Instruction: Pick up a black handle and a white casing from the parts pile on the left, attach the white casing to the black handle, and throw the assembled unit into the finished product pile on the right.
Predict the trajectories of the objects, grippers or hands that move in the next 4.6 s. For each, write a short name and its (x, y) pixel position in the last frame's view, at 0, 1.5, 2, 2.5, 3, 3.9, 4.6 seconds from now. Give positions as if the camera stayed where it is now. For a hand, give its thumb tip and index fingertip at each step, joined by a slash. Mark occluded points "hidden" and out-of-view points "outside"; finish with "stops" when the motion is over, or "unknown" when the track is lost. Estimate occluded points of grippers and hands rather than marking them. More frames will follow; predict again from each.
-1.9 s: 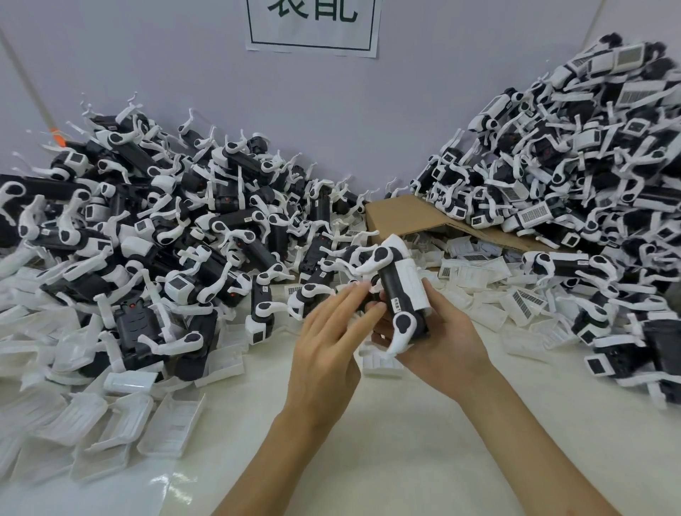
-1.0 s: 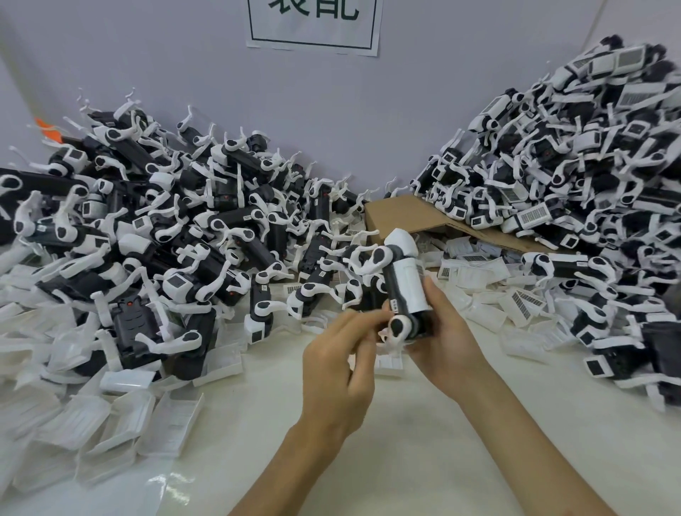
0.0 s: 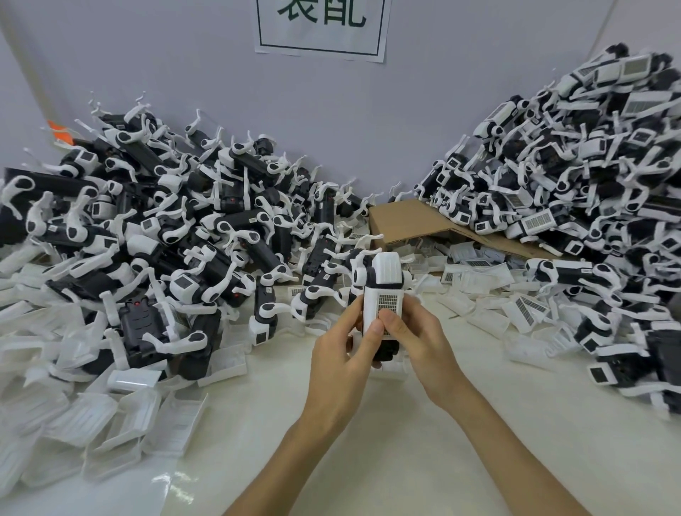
black handle with white casing fitted: (383, 303) (371, 323) (368, 324) (372, 340) (406, 320) (532, 229) hidden
left hand: (379, 315)/(384, 290) (375, 338)/(371, 311) (387, 342)/(378, 318) (379, 334)/(371, 324) (285, 296)/(310, 312) (338, 319)/(353, 341) (356, 336)/(368, 340)
right hand: (380, 308)/(368, 297) (386, 297)/(369, 298) (366, 321)/(368, 306) (384, 327)/(381, 305) (434, 335)/(407, 332) (520, 243)/(534, 225) (378, 298)/(383, 268)

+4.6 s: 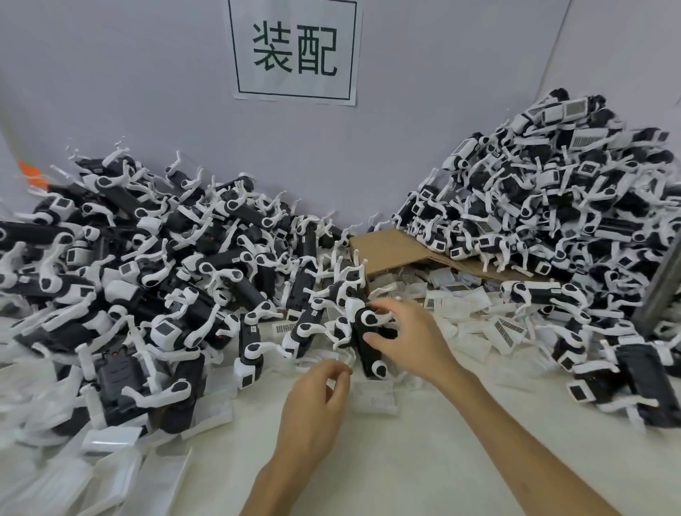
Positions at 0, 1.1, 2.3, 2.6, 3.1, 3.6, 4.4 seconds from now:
black handle with white legs: (367, 343) (299, 331) (354, 343) (351, 339) (347, 344) (349, 340) (349, 336)
white casing with barcode: (375, 397) (377, 391) (368, 331) (364, 333) (356, 341) (355, 333) (350, 337)
left hand: (344, 371)/(355, 375) (285, 326)/(318, 323) (357, 358)/(356, 338) (350, 354)/(356, 339) (349, 356)/(350, 336) (346, 349)/(346, 331) (357, 354)/(356, 326)
right hand: (363, 331)/(367, 301) (366, 409)/(356, 373) (363, 341)/(372, 324) (368, 334)/(367, 327) (358, 343)/(363, 340) (367, 336)/(362, 326) (360, 341)/(341, 330)

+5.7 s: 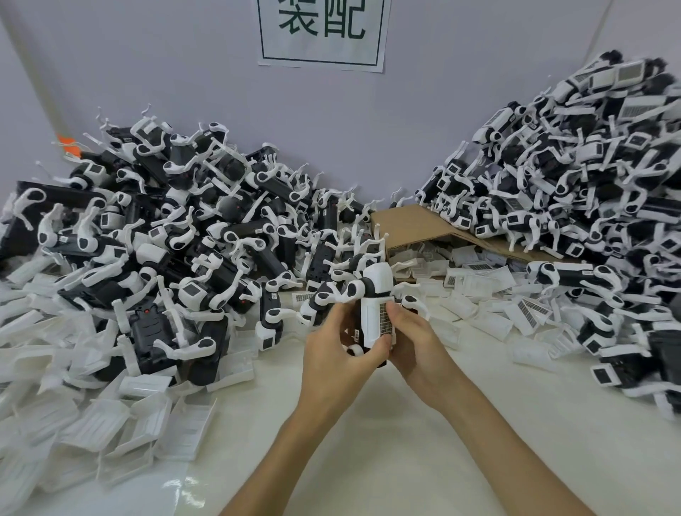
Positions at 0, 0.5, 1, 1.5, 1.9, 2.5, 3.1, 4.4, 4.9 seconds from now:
black handle with white legs: (375, 311) (371, 313) (360, 307) (361, 307) (376, 312) (358, 325) (362, 325) (367, 327) (370, 325)
white casing with barcode: (378, 319) (376, 320) (360, 306) (363, 310) (379, 323) hidden hidden hidden (375, 341)
left hand: (390, 336)/(376, 305) (400, 333)/(371, 313) (366, 312)/(370, 310) (357, 318)/(366, 307) (400, 340)/(385, 311) (325, 353)/(346, 323) (335, 347)/(349, 314) (338, 352)/(354, 325) (384, 358)/(377, 318)
right hand: (384, 296)/(356, 298) (387, 299)/(351, 300) (366, 309)/(346, 300) (366, 324)/(358, 295) (381, 305)/(364, 299) (345, 341)/(382, 272) (349, 330)/(379, 278) (354, 331)/(375, 294) (381, 297)/(375, 293)

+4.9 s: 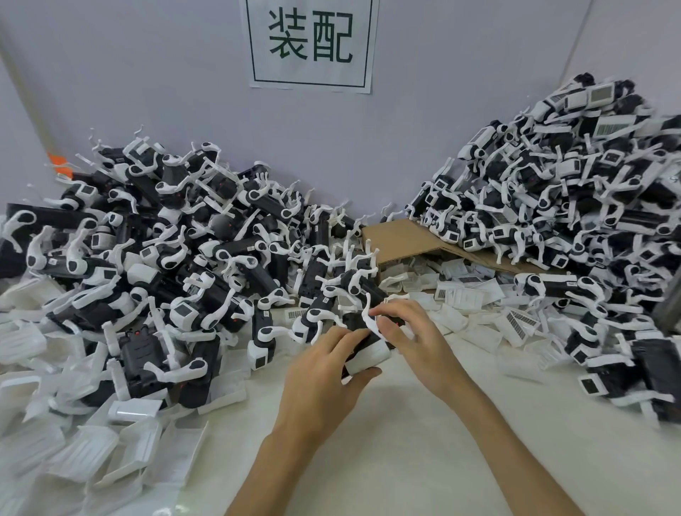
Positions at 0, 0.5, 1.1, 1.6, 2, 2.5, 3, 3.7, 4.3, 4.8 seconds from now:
black handle with white legs: (362, 340) (381, 377) outside hidden hidden hidden hidden hidden hidden hidden
white casing with barcode: (367, 356) (379, 377) outside hidden hidden hidden hidden hidden hidden hidden
black handle with white legs: (385, 321) (385, 321) (385, 321) (379, 318) (380, 328) (391, 322) (354, 347) (314, 335) (348, 333) (356, 334)
white casing with barcode: hidden hidden hidden hidden hidden hidden hidden (379, 347) (390, 329) (374, 324)
left hand: (376, 373)/(369, 333) (372, 341)/(370, 341) (340, 336)/(358, 351) (326, 341)/(338, 346) (325, 343)/(332, 336) (336, 350)/(348, 344) (354, 328)/(364, 330) (294, 310)/(325, 319) (338, 321)/(348, 321) (354, 338)/(337, 334)
right hand: (372, 313)/(366, 309) (411, 375)/(409, 345) (616, 10)/(593, 27) (371, 327)/(373, 292) (388, 349)/(380, 315) (393, 340)/(398, 321) (363, 346)/(344, 339) (374, 354)/(374, 335) (384, 336)/(387, 308) (376, 330)/(367, 306)

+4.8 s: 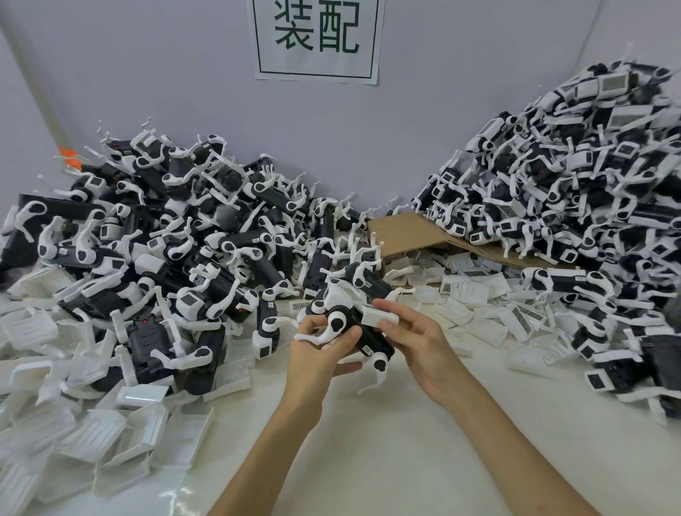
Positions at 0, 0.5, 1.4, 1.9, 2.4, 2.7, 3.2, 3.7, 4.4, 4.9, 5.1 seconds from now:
black handle with white legs: (358, 325) (354, 325) (353, 330) (358, 328) (356, 327) (359, 326) (361, 336) (354, 333) (368, 337) (358, 360) (402, 337)
white casing with barcode: (377, 317) (365, 318) (361, 326) (358, 324) (357, 324) (360, 324) (361, 340) (343, 347) (365, 343) (357, 355) (405, 336)
left hand: (357, 331)/(339, 326) (355, 328)/(337, 322) (347, 319)/(342, 313) (372, 332)/(366, 316) (371, 335)/(364, 317) (367, 338)/(363, 318) (382, 351)/(368, 330) (342, 351)/(354, 321) (371, 351)/(366, 320) (308, 315)/(325, 322) (290, 321)/(306, 321)
right hand: (379, 322)/(370, 299) (370, 325)/(364, 308) (370, 326)/(365, 320) (368, 324)/(348, 321) (364, 324)/(349, 327) (366, 330)/(349, 322) (366, 321)/(356, 341) (369, 324)/(361, 309) (389, 306)/(371, 300) (382, 339)/(367, 334) (431, 329)/(410, 326)

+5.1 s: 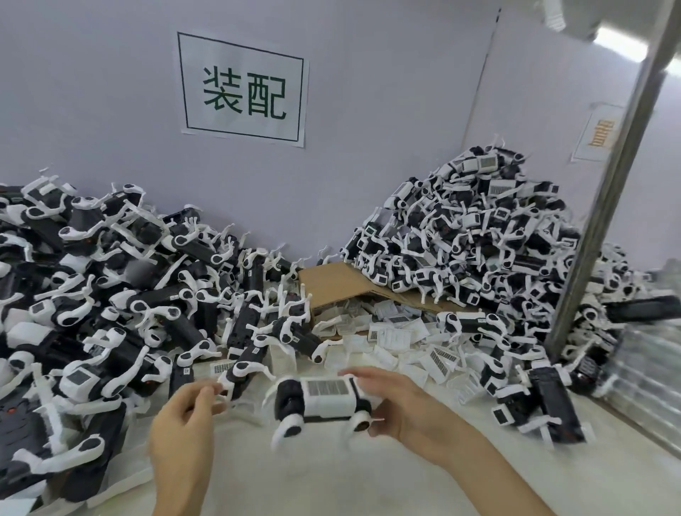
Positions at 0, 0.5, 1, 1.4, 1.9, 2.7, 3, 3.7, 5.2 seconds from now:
black handle with white legs: (182, 378) (182, 378) (182, 378) (182, 378) (225, 400) (221, 381) (207, 365) (254, 376) (295, 365)
white casing with barcode: (244, 410) (244, 410) (244, 410) (244, 410) (272, 418) (312, 378) (331, 370) (262, 401) (281, 378)
black handle with white legs: (246, 367) (246, 367) (246, 367) (246, 367) (246, 367) (285, 351) (289, 360) (263, 459) (263, 459)
left hand: (208, 390)/(226, 387) (224, 394)/(238, 393) (252, 415)/(262, 404) (249, 394)/(260, 392) (245, 401)/(253, 393) (181, 387)/(198, 367) (184, 382)/(199, 369) (222, 384)/(211, 402) (261, 372)/(282, 377)
right hand: (352, 386)/(334, 383) (421, 189)/(413, 185) (336, 367)/(324, 362) (290, 411)/(282, 387) (280, 427)/(284, 418) (318, 364)/(312, 352) (335, 353)/(347, 344) (287, 386)/(297, 375) (293, 380)/(310, 343)

